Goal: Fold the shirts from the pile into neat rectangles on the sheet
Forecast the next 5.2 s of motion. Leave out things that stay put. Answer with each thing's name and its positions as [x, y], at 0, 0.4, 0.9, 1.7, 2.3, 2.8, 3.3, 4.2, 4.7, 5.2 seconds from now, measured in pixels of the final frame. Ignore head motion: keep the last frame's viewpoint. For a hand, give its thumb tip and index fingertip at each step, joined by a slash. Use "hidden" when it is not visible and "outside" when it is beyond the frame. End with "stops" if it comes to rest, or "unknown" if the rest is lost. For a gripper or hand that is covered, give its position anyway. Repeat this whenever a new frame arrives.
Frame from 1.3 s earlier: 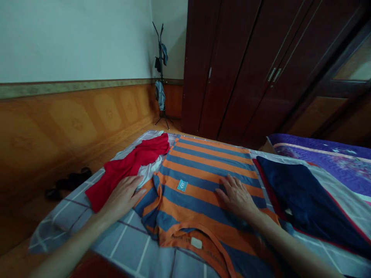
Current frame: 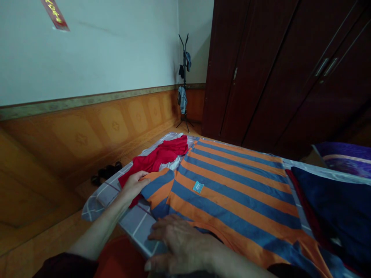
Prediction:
orange and blue striped T-shirt: [228, 195] [227, 195] [228, 195] [228, 193] [230, 192] [230, 191] [229, 193] [228, 188] [229, 184] [226, 194]
left hand: [153, 179]/[153, 177] [155, 182]/[154, 181] [179, 173]/[177, 170] [185, 174]/[188, 172] [187, 169]/[186, 169] [187, 169]/[187, 169] [187, 169]/[187, 169] [189, 172]/[188, 171] [196, 198]/[199, 177] [201, 217]/[209, 190]
right hand: [148, 267]/[150, 243] [160, 199]/[165, 177] [154, 252]/[153, 224] [194, 215]/[188, 211] [208, 194]/[203, 197] [180, 228]/[178, 231] [174, 234]/[168, 226] [173, 234]/[167, 221] [175, 233]/[171, 229] [233, 216]/[224, 217]

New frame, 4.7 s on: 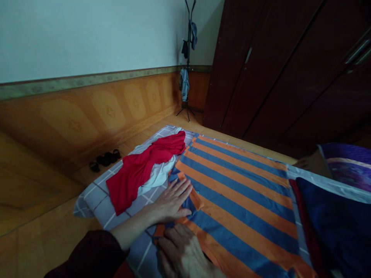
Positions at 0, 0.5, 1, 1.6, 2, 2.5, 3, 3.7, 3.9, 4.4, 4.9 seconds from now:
orange and blue striped T-shirt: [227, 197] [223, 205] [212, 198] [211, 198] [213, 197] [217, 194] [218, 198] [220, 197] [221, 198] stops
left hand: [189, 209]/[194, 186] [193, 228]/[204, 201] outside outside outside outside [237, 271]/[251, 271] [239, 250]/[252, 257] [241, 242]/[248, 249] [249, 255]/[263, 267] unknown
right hand: [162, 251]/[158, 246] [229, 270]/[218, 261] outside outside outside [316, 247]/[293, 232] [286, 240]/[280, 239] [304, 249]/[303, 257] [302, 247]/[300, 255] [291, 241]/[296, 251] [292, 236]/[294, 242]

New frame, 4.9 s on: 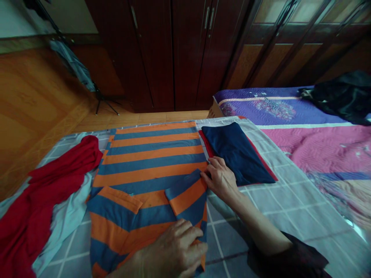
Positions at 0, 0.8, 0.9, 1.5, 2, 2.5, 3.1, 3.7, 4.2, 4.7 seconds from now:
orange and blue striped T-shirt: [154, 181] [153, 177] [153, 177] [154, 176] [156, 176] [152, 183] [147, 193] [147, 191] [144, 202] [152, 192]
right hand: [202, 173]/[204, 175] [179, 205]/[171, 189] [175, 214]/[166, 196] [172, 217]/[161, 198] [170, 219]/[165, 193] outside/[167, 277] [185, 268]/[179, 273] [189, 270]/[175, 262] outside [211, 194]/[208, 187]

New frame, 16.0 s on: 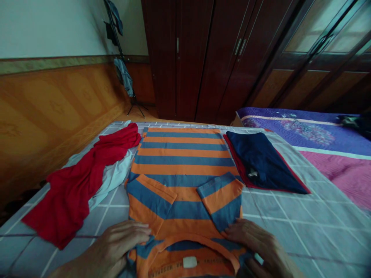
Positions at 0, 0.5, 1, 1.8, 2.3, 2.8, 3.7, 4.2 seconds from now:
orange and blue striped T-shirt: [184, 178] [184, 164] [185, 162] [185, 156] [185, 151] [185, 170] [184, 176] [182, 178]
left hand: [129, 247]/[149, 241] [157, 159]/[159, 162] [166, 132]/[164, 133] [158, 136]/[156, 130] [139, 168]/[149, 167] [127, 191]/[139, 185] [170, 142]/[173, 142] [161, 142]/[162, 143]
right hand: [242, 254]/[225, 237] [220, 159]/[218, 162] unknown

